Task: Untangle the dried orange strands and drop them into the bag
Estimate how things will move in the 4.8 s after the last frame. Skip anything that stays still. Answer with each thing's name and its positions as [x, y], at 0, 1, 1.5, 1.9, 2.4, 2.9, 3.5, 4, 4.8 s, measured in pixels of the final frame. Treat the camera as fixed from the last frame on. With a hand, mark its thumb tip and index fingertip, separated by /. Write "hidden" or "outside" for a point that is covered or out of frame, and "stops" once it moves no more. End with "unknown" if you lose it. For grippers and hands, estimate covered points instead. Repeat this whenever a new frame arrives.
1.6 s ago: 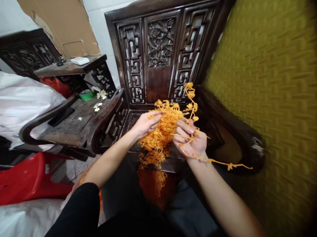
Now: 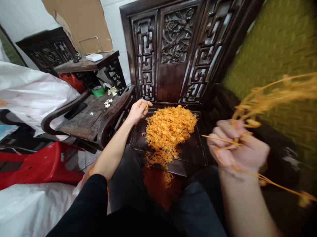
branched orange sprig: [240, 122] [200, 130] [178, 132] [165, 133] [163, 133] [174, 134] [205, 122] [196, 127] [181, 135]
left hand: [148, 100]/[148, 106] [167, 119]/[153, 115] [161, 106]/[168, 114] [160, 102]/[160, 112] [162, 99]/[159, 111] [148, 94]/[146, 104] [164, 102]/[162, 107] [162, 101]/[159, 115] [162, 109]/[164, 112]
right hand: [236, 125]/[249, 137] [195, 126]/[203, 134] [179, 135]/[180, 136] [167, 138]/[166, 140] [168, 137]/[166, 137] [177, 136]/[177, 138] [202, 127]/[207, 131] [193, 129]/[199, 133] [178, 132]/[183, 138]

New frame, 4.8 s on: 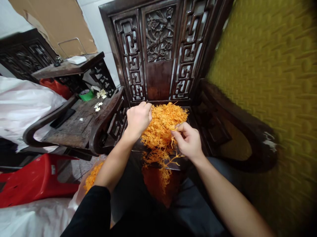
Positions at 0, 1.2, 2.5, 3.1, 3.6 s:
branched orange sprig: [173, 132] [189, 143] [175, 138] [173, 139] [173, 140]
left hand: [153, 108]/[155, 111] [132, 92]/[133, 94] [155, 112]/[157, 112] [166, 122]/[169, 122] [164, 128]/[163, 129]
right hand: [170, 130]/[176, 135] [180, 128]/[187, 132] [172, 132]/[178, 137] stops

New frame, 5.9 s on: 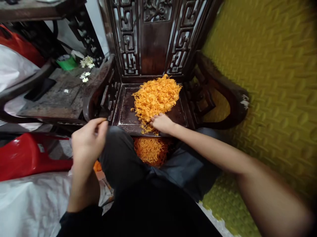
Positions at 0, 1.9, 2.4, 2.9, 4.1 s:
branched orange sprig: hidden outside [202, 29] [177, 73] [165, 90]
left hand: [114, 122]/[114, 118] [144, 96]/[142, 94] [167, 87]/[157, 44] [156, 66]/[158, 74] [157, 90]/[165, 75]

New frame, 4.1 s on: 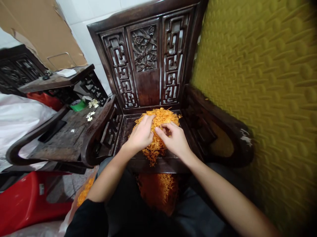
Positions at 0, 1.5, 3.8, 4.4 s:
branched orange sprig: [158, 130] [163, 130] [179, 160] [210, 187]
left hand: [151, 130]/[156, 116] [164, 128]/[161, 135] [133, 107]/[136, 114] [187, 146]/[187, 146]
right hand: [156, 129]/[158, 131] [161, 122]/[165, 127] [169, 140]/[171, 144] [228, 152]/[220, 156]

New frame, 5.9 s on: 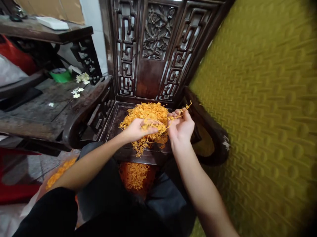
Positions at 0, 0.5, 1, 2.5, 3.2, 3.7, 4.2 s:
branched orange sprig: [162, 124] [161, 120] [150, 130] [151, 127] [148, 128] [146, 130] [152, 128]
left hand: [158, 132]/[159, 124] [148, 122]/[146, 127] [155, 133]/[149, 134] [143, 118]/[144, 115] [141, 110]/[146, 116] [151, 119]/[143, 127] [132, 101]/[128, 110]
right hand: [184, 106]/[182, 110] [175, 115]/[174, 113] [152, 124]/[153, 128] [155, 120]/[153, 120] [150, 123]/[150, 129] [143, 132]/[148, 140] [156, 122]/[152, 130]

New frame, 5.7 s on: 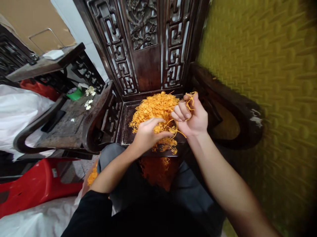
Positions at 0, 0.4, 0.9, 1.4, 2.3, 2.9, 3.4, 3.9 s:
branched orange sprig: [173, 125] [173, 125] [184, 119] [190, 118] [150, 127] [156, 123] [153, 125] [157, 124]
left hand: [172, 133]/[165, 120] [172, 136]/[168, 133] [155, 127]/[160, 126] [159, 124]/[157, 122] [143, 110]/[142, 116] [130, 104]/[132, 104] [160, 126]/[150, 122] [155, 126]/[145, 134]
right hand: [199, 88]/[185, 100] [196, 88]/[184, 101] [215, 85]/[211, 95] [232, 85]/[224, 91] [151, 128]/[154, 132] [155, 119]/[168, 126] [153, 121]/[162, 130] [162, 116]/[169, 125]

